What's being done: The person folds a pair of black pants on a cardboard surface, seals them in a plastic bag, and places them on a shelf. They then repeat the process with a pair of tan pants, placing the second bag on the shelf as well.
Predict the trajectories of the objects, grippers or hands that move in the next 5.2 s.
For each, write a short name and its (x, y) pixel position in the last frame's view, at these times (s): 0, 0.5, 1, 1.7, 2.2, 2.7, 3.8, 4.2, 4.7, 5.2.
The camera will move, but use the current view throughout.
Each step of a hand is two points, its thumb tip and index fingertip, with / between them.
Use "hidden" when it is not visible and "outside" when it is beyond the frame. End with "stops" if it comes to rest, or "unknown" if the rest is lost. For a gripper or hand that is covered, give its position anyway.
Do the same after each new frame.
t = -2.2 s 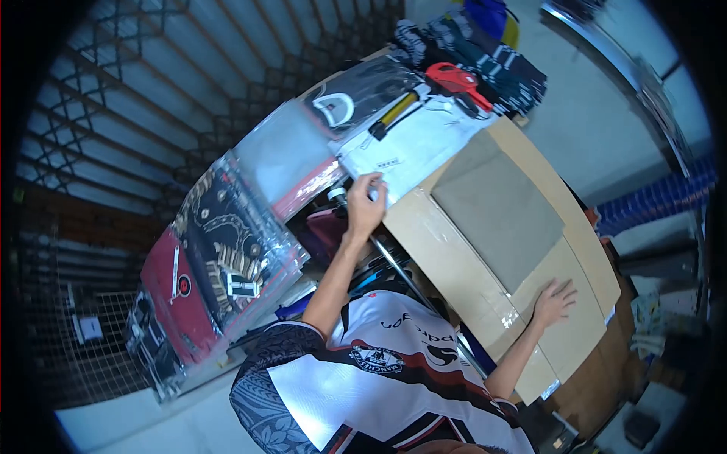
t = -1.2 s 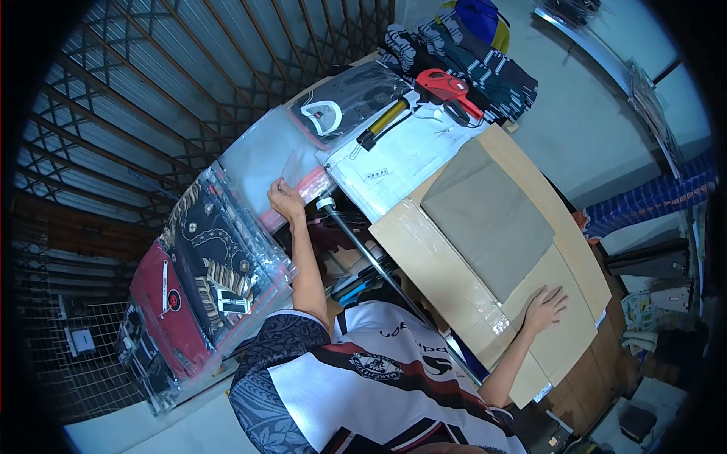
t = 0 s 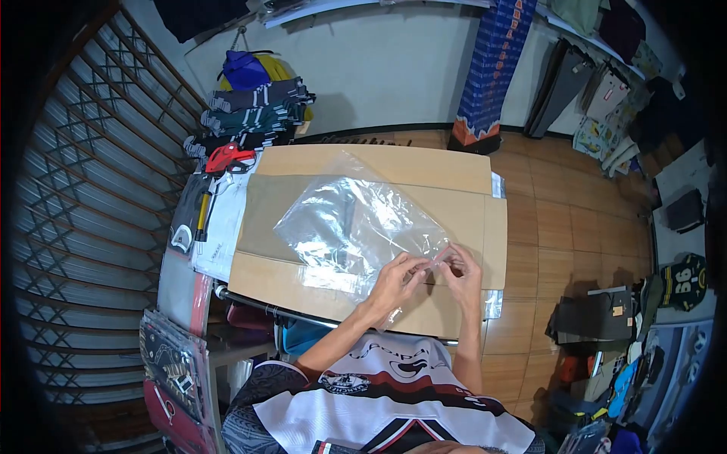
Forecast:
folded tan pants: (295, 218) (295, 218) (295, 218) (295, 218) (295, 218) (295, 218) (300, 216) (306, 217) (336, 219) (342, 215)
clear plastic zip bag: (361, 225) (409, 226) (502, 212) (528, 249) (510, 238) (483, 244) (452, 242) (446, 242) (440, 241) (449, 243)
left hand: (422, 274)/(426, 260) (449, 275)/(457, 261) (450, 248)/(458, 238) (514, 198)/(506, 193) (504, 192)/(499, 188) (458, 192)/(457, 188) (324, 194)/(328, 177) (333, 207)/(338, 186) (373, 216)/(381, 196) (381, 214)/(386, 191)
right hand: (441, 266)/(449, 245) (479, 263)/(485, 253) (534, 277)/(535, 279) (522, 287)/(529, 289) (504, 292)/(508, 296) (452, 292)/(454, 296) (390, 261)/(400, 254) (394, 226)/(401, 226) (393, 220)/(400, 222) (388, 263)/(394, 257)

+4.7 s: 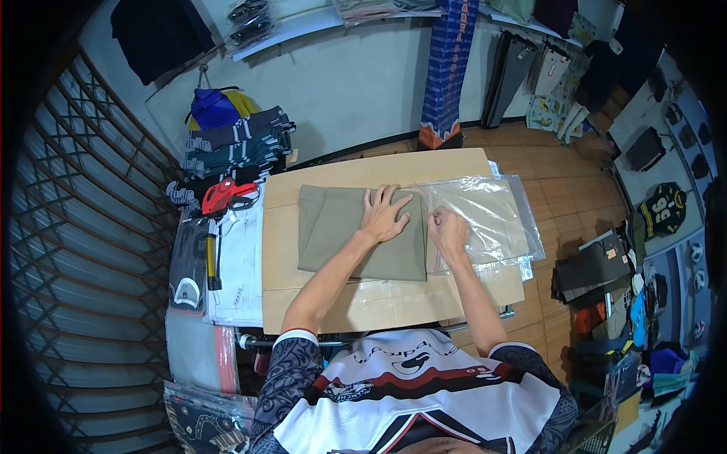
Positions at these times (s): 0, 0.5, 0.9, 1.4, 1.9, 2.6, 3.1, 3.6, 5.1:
folded tan pants: (362, 233) (369, 227) (368, 228) (373, 229) (381, 230) (419, 228) (430, 230) (460, 226) (486, 218)
left hand: (408, 218)/(409, 198) (414, 214)/(413, 192) (402, 279)/(403, 242) (421, 267)/(419, 235) (379, 246)/(366, 219) (410, 249)/(390, 222) (386, 273)/(381, 232) (423, 270)/(413, 229) (427, 249)/(421, 240)
right hand: (431, 215)/(436, 216) (436, 255)/(440, 248) (436, 268)/(440, 263) (433, 263)/(436, 260) (434, 263)/(437, 262) (431, 263)/(435, 264) (442, 269)/(445, 272) (468, 259)/(470, 261) (528, 214)/(526, 213)

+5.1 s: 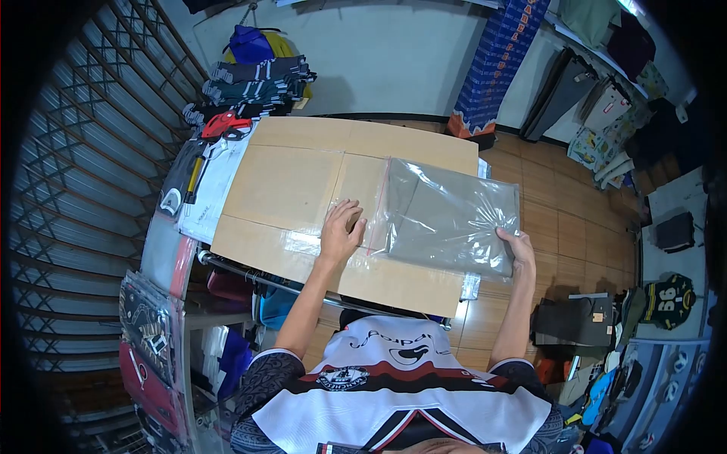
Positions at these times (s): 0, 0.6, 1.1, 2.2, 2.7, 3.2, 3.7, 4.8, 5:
folded tan pants: (450, 216) (557, 222) (474, 213) (415, 214) (408, 220) (407, 221) (402, 216) stops
clear plastic zip bag: (444, 216) (553, 221) (470, 215) (411, 222) (403, 229) (403, 228) (399, 223) stops
left hand: (362, 221)/(360, 211) (374, 226)/(370, 213) (382, 234)/(386, 226) (375, 255)/(371, 253) (331, 254)/(335, 261) (332, 258)/(335, 264) (333, 254)/(337, 260) (325, 251)/(329, 261) (326, 251)/(329, 260)
right hand: (498, 229)/(498, 227) (596, 228)/(599, 227) (538, 200)/(541, 187) (385, 303)/(387, 295) (369, 300)/(379, 279) (372, 261)/(388, 240) (367, 276)/(384, 257) (427, 306)/(423, 307) (428, 304)/(423, 307)

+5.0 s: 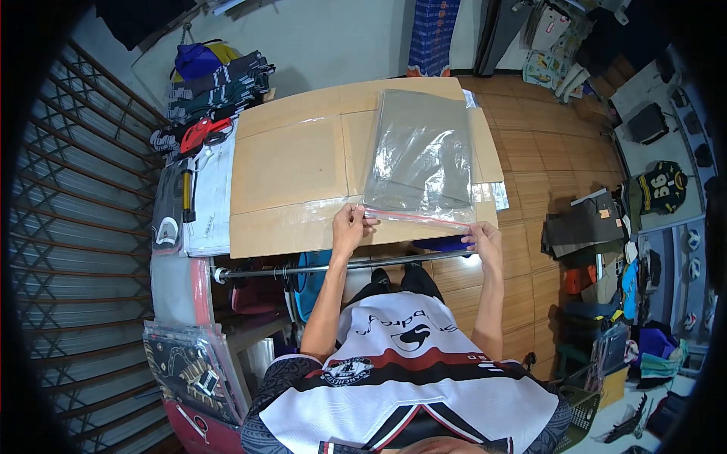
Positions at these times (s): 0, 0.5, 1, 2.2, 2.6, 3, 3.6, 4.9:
left hand: (361, 204)/(366, 213) (367, 206)/(371, 213) (373, 207)/(376, 212) (375, 210)/(352, 198) (381, 210)/(358, 192) (384, 212)/(363, 191) (391, 213)/(377, 190) (394, 213)/(374, 191)
right hand: (473, 223)/(468, 228) (467, 220)/(462, 226) (463, 219)/(458, 223) (451, 219)/(448, 222) (449, 217)/(443, 222) (447, 217)/(441, 222) (439, 217)/(434, 222) (436, 218)/(432, 222)

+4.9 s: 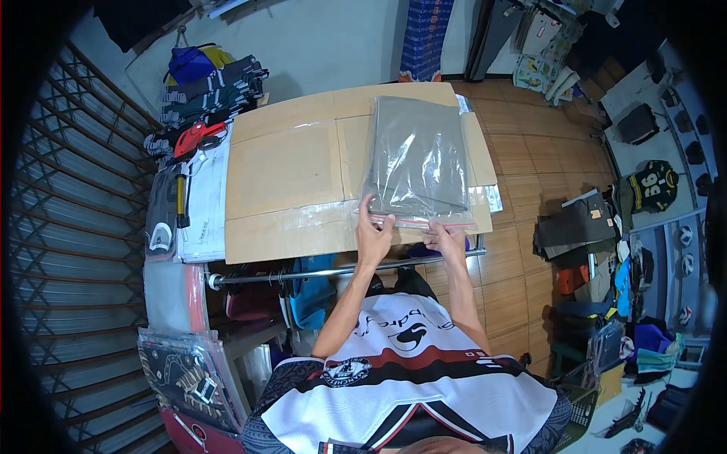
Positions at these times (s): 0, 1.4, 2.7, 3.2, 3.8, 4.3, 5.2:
folded tan pants: (418, 159) (436, 177) (574, 168) (542, 91) (496, 23) outside outside
clear plastic zip bag: (418, 165) (435, 183) (573, 171) (543, 94) (498, 25) outside outside
left hand: (391, 217)/(371, 195) (392, 182)/(384, 185) (565, 151)/(563, 149) (531, 85)/(526, 79) (489, 24)/(480, 17) outside outside
right hand: (432, 222)/(428, 225) (477, 201)/(477, 190) (594, 186)/(588, 179) (563, 99)/(555, 92) (516, 28)/(506, 23) outside outside

